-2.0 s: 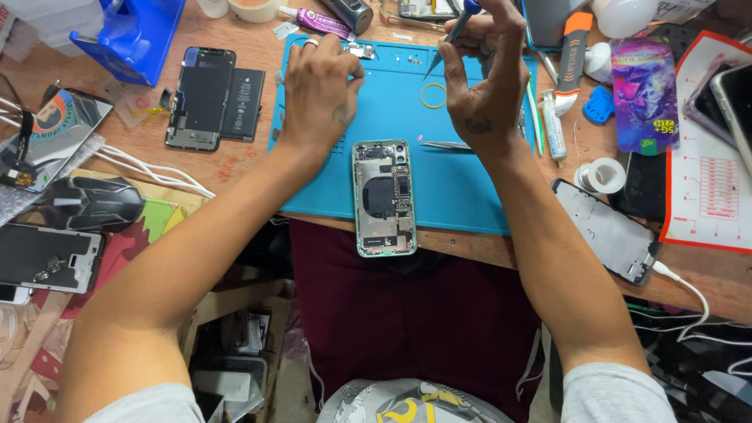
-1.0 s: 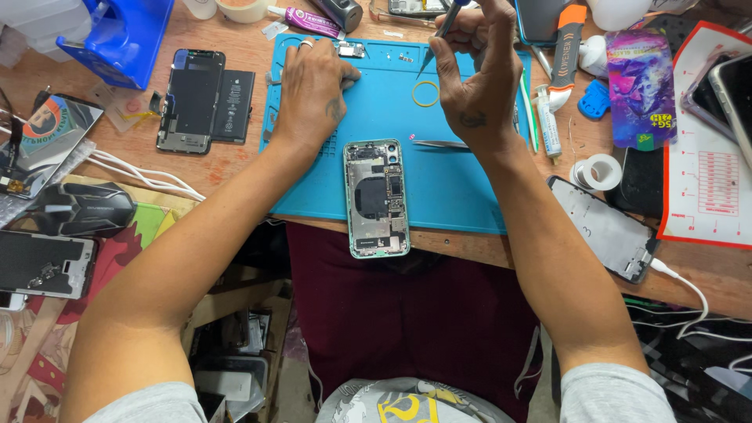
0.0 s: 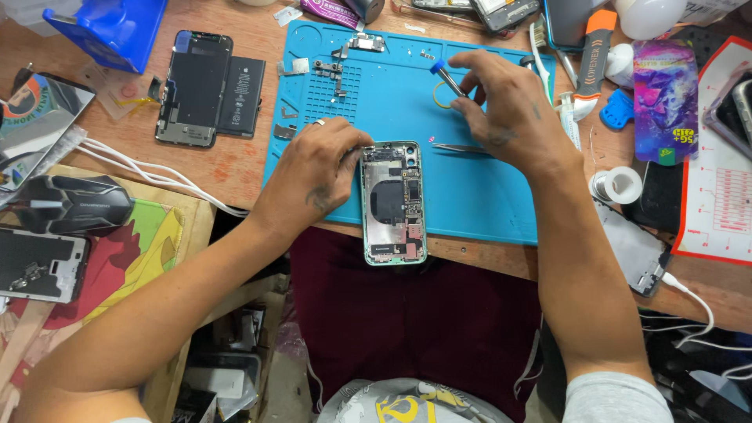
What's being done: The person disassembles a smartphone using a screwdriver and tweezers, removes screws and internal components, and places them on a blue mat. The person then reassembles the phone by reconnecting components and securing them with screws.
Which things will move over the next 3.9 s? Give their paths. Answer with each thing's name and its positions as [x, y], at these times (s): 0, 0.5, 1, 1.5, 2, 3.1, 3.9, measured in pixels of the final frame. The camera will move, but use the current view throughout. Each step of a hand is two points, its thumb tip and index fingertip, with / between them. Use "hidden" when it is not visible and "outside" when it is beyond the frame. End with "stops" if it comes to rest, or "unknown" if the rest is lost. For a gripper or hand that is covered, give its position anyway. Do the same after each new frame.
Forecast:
blue-capped screwdriver: [454, 86] [460, 84] [428, 89] stops
metal tweezers: [462, 149] [462, 149] [460, 144] [411, 130] [408, 144] [409, 142] [413, 86]
right hand: [453, 104]/[453, 61] [479, 127]/[494, 115] [469, 154]/[481, 143] [415, 146]/[409, 130] [409, 160]/[400, 148] [412, 153]/[405, 144] [411, 88]/[412, 84]

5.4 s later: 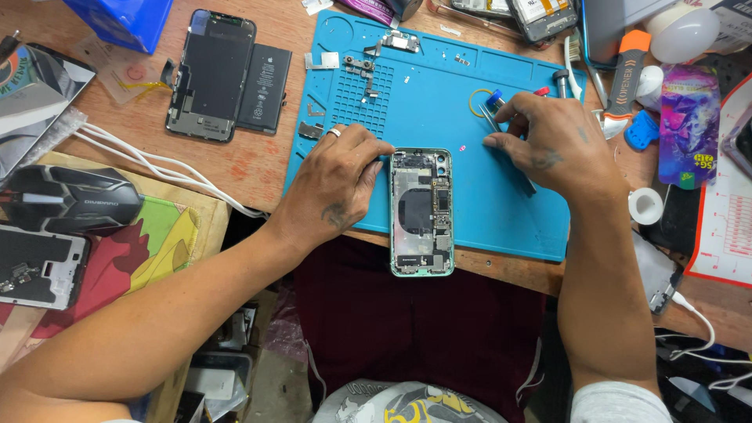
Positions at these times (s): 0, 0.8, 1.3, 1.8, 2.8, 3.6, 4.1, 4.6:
metal tweezers: [505, 143] [492, 127] [483, 117] [483, 117] [483, 117] [483, 117] [483, 117] hidden
right hand: [488, 142]/[504, 119] [460, 158]/[465, 147] [441, 180]/[449, 166] [441, 177]/[450, 162] [436, 175]/[437, 161] [436, 177]/[440, 164] [438, 187]/[437, 174] [457, 139]/[454, 138]

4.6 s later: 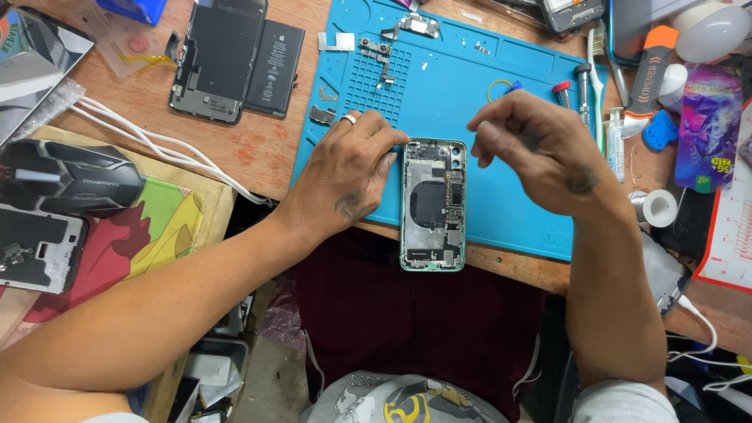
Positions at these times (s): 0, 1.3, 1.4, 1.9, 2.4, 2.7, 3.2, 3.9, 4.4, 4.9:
metal tweezers: hidden [514, 141] [513, 133] [533, 118] [517, 129] stops
left hand: [390, 156]/[402, 143] [393, 155]/[403, 142] [391, 157]/[402, 144] [391, 158]/[402, 144] [407, 173]/[402, 144] [425, 223]/[403, 144] [426, 237]/[413, 149] [428, 230]/[417, 155] [423, 220]/[421, 164] [421, 220]/[420, 162]
right hand: [482, 130]/[477, 128] [533, 135]/[512, 108] [522, 132]/[511, 104] [500, 134]/[491, 130] [489, 149]/[499, 134] [487, 149]/[500, 136] [488, 149]/[500, 137] [492, 146]/[499, 133] [491, 142]/[498, 132] [480, 151]/[487, 137]

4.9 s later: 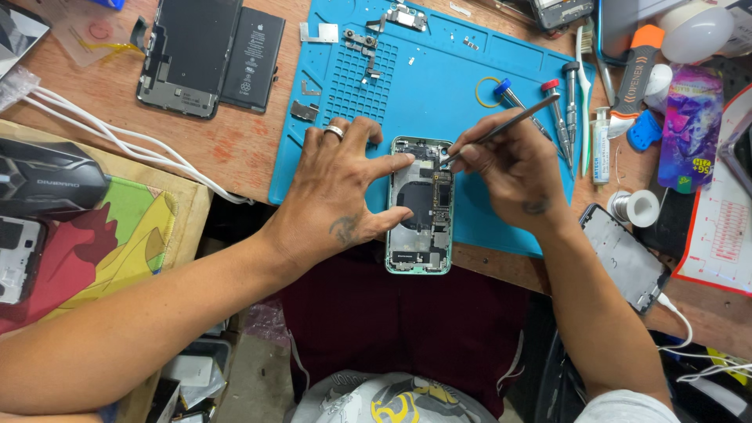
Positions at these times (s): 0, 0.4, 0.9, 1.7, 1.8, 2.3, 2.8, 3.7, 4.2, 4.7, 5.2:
metal tweezers: [502, 128] [472, 123] [534, 144] [499, 132] [491, 137] [477, 163] stops
right hand: [466, 152]/[473, 137] [444, 148]/[442, 136] [498, 156]/[496, 148] [504, 141]/[493, 115] [495, 137]/[485, 130] [467, 173]/[475, 156] [463, 174]/[474, 163] stops

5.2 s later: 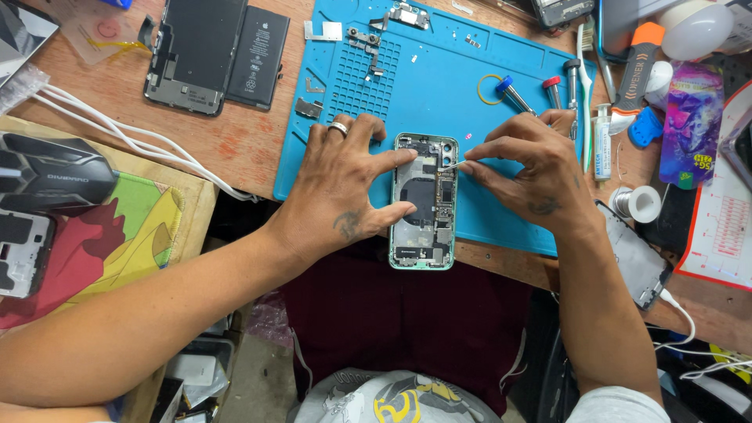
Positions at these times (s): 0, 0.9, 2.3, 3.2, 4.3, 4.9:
metal tweezers: [475, 160] [481, 153] [432, 200] [415, 180] [407, 180] [404, 184]
left hand: [412, 217]/[407, 157] [411, 217]/[398, 132] [409, 217]/[395, 138] [406, 218]/[389, 138] stops
right hand: [464, 172]/[472, 158] [464, 167]/[471, 141] [413, 168]/[419, 154] [404, 158]/[401, 136] [406, 160]/[398, 137] [402, 161]/[398, 143]

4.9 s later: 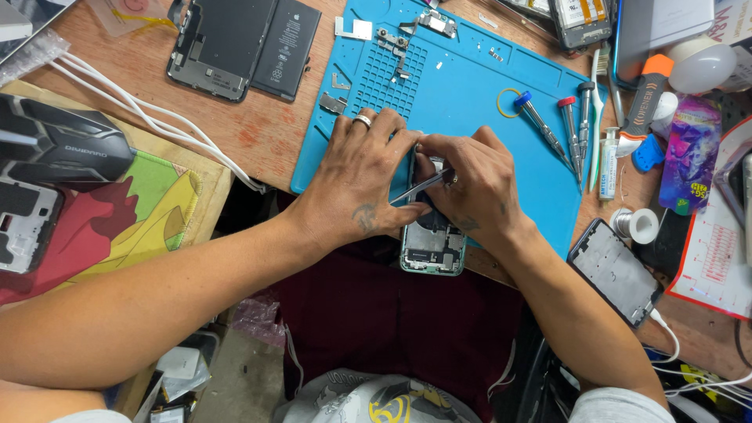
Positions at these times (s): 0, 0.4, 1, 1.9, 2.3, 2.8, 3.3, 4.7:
metal tweezers: [424, 184] [425, 185] [457, 174] [486, 179] [460, 184] [467, 176] [471, 175] [455, 73]
small dark metal bracket: hidden hidden hidden hidden [431, 186] [430, 184] [437, 193] [427, 70]
left hand: [424, 214]/[414, 142] [425, 217]/[416, 141] [431, 197]/[419, 137] [423, 184]/[422, 158] [426, 197]/[414, 183] [428, 202]/[421, 186] [420, 161]/[406, 165] [415, 164]/[398, 170]
right hand: [423, 161]/[424, 143] [431, 170]/[426, 142] [440, 144]/[455, 117] [462, 173]/[471, 157] [446, 180]/[462, 174] [450, 174]/[461, 165] [452, 167]/[463, 165] [468, 73]/[463, 60]

